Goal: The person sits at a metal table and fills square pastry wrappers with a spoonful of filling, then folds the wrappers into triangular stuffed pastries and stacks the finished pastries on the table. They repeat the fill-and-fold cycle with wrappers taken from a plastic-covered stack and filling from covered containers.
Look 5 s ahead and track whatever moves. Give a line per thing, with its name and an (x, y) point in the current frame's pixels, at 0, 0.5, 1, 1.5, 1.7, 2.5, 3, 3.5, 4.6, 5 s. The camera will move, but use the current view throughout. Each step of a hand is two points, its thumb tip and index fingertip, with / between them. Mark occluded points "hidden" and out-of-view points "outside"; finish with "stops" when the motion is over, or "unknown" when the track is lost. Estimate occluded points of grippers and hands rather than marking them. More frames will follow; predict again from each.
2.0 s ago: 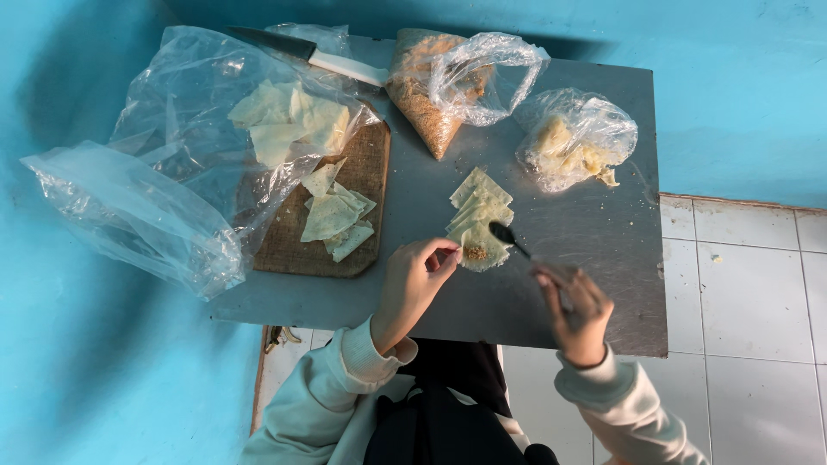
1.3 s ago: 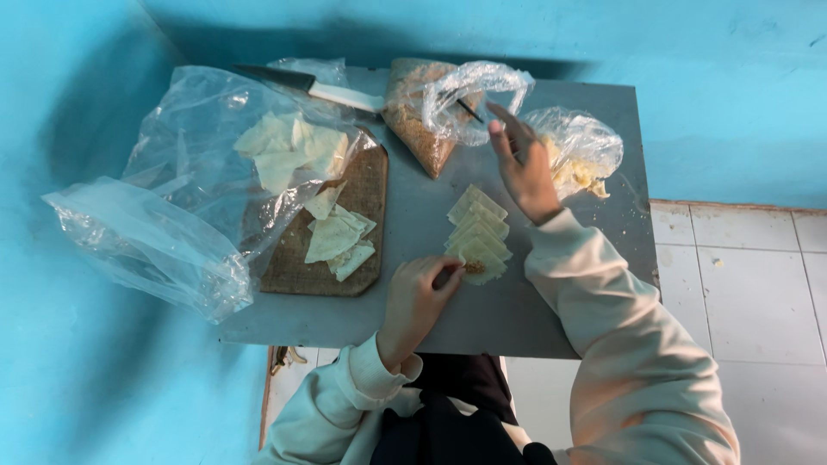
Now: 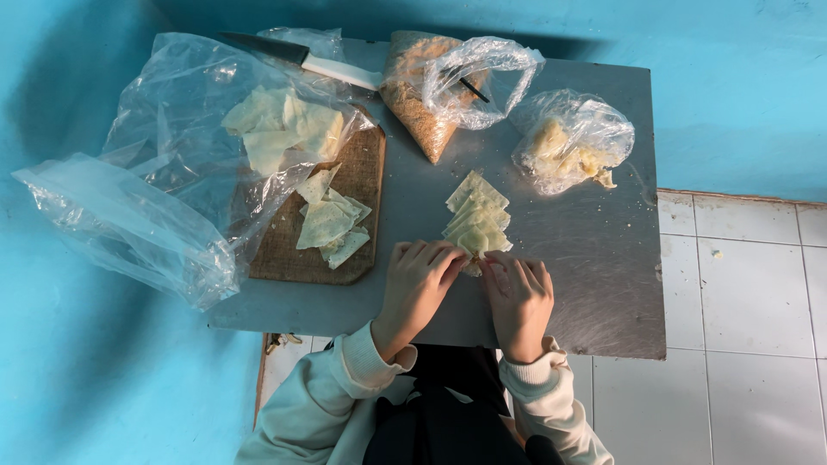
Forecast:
left hand: (463, 261)/(463, 253) (463, 264)/(466, 252) (454, 271)/(468, 255) (453, 274)/(467, 256) (454, 274)/(466, 256) (466, 281)/(456, 267) (463, 268)/(456, 265) (468, 262)/(463, 257) (464, 266)/(463, 255) (456, 264)/(460, 256)
right hand: (485, 265)/(491, 253) (478, 268)/(484, 251) (481, 269)/(486, 250) (495, 283)/(491, 269) (501, 295)/(482, 276) (498, 284)/(485, 268) (484, 279)/(485, 261) (486, 267)/(485, 255) stops

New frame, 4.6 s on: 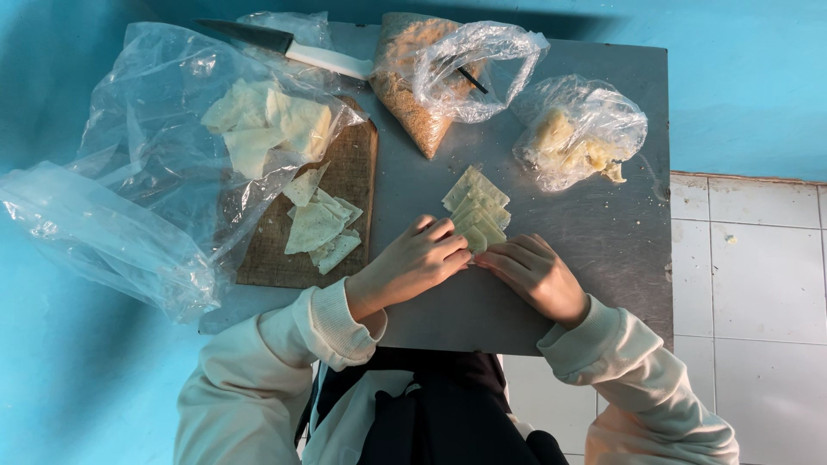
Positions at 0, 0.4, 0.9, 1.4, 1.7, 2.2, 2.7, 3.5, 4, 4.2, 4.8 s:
left hand: (462, 267)/(461, 256) (453, 265)/(458, 257) (465, 270)/(462, 251) (456, 259)/(462, 251) (452, 259)/(464, 248) (456, 255)/(463, 248) (467, 256)/(464, 248) (467, 251)/(465, 242) (466, 254)/(466, 241) (466, 254)/(465, 243) (465, 250)/(471, 234)
right hand: (491, 271)/(482, 255) (489, 275)/(483, 257) (481, 268)/(482, 252) (486, 264)/(482, 249) (483, 262)/(483, 249) (486, 263)/(482, 249) (489, 264)/(494, 238) (488, 260)/(486, 245) stops

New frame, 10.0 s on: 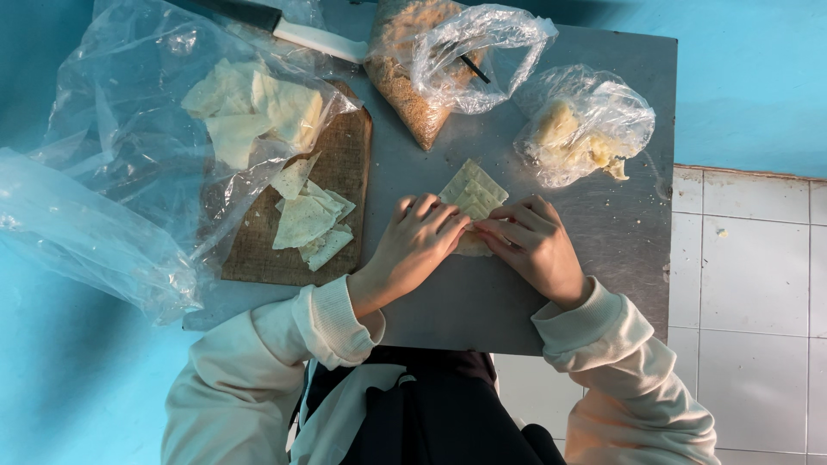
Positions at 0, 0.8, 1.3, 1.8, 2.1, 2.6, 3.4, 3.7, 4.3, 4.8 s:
pale pastry wrapper: (472, 226) (470, 223) (515, 217) (597, 279) (564, 400) hidden hidden hidden hidden hidden
left hand: (461, 234)/(465, 217) (462, 242)/(473, 210) (470, 238)/(474, 205) (471, 245)/(480, 225) (470, 242)/(478, 226) (466, 235)/(475, 219) (465, 240)/(475, 225) (466, 236)/(472, 222) (456, 230)/(440, 216) (454, 232)/(442, 226)
right hand: (487, 240)/(481, 223) (485, 234)/(484, 215) (531, 229)/(527, 216) (614, 293)/(589, 291) (572, 399)/(566, 404) (489, 282)/(478, 285) (484, 285)/(475, 286) (480, 298)/(474, 297) (626, 288)/(613, 274) (518, 213)/(511, 203)

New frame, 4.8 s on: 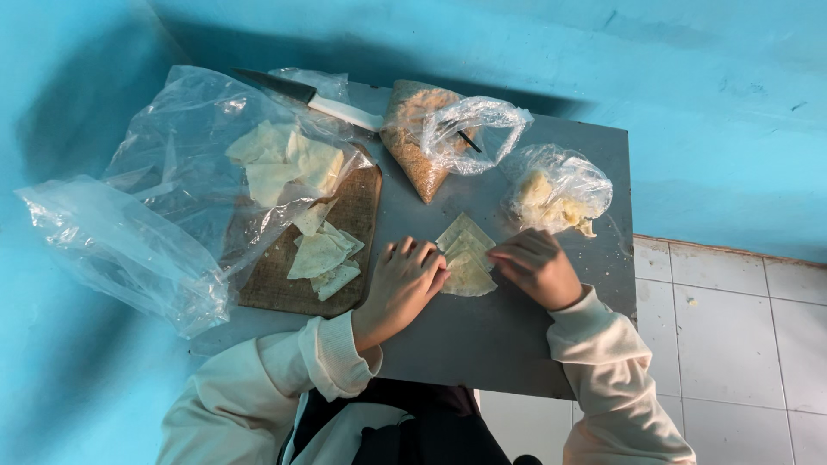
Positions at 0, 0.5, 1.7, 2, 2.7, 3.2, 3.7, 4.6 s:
small black spoon: (468, 139) (468, 139) (476, 142) (486, 137) (481, 141) (502, 155) (494, 278) (480, 284)
left hand: (447, 275)/(437, 268) (447, 277)/(447, 267) (444, 289)/(436, 283) (441, 291)/(435, 282) (442, 289)/(438, 278) (435, 296)/(438, 275) (441, 290)/(438, 276) (447, 286)/(441, 280)
right hand: (503, 261)/(497, 251) (502, 206)/(504, 199) (463, 137)/(459, 139) (479, 135)/(471, 135) (476, 139)/(468, 139) (532, 170)/(522, 161) (520, 290)/(509, 281) (504, 304)/(499, 297)

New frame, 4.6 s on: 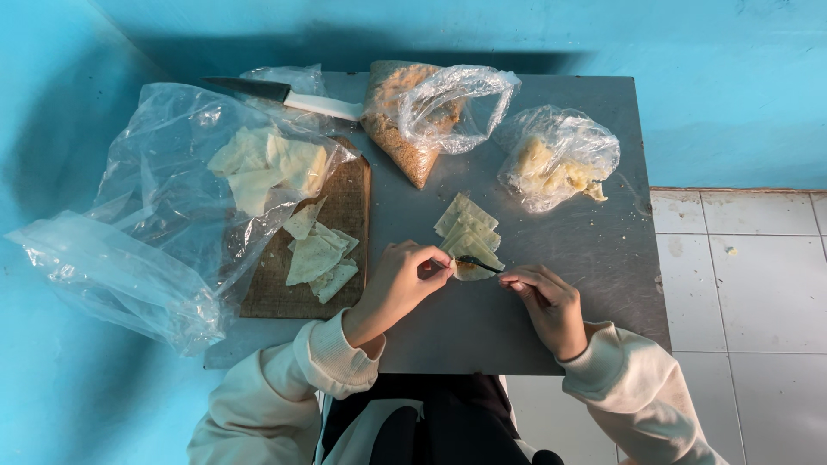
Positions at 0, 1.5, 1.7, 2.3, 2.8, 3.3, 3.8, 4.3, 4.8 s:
small black spoon: (486, 266) (500, 271) (499, 271) (505, 268) (502, 270) (504, 266) (523, 180) (451, 112) (451, 114)
right hand: (515, 283)/(509, 276) (529, 281)/(523, 275) (525, 284)/(519, 276) (536, 278)/(529, 270) (531, 280)/(523, 274) (531, 276)/(522, 269) (562, 200)/(551, 189) (447, 106)/(443, 98) (499, 212)/(498, 205)

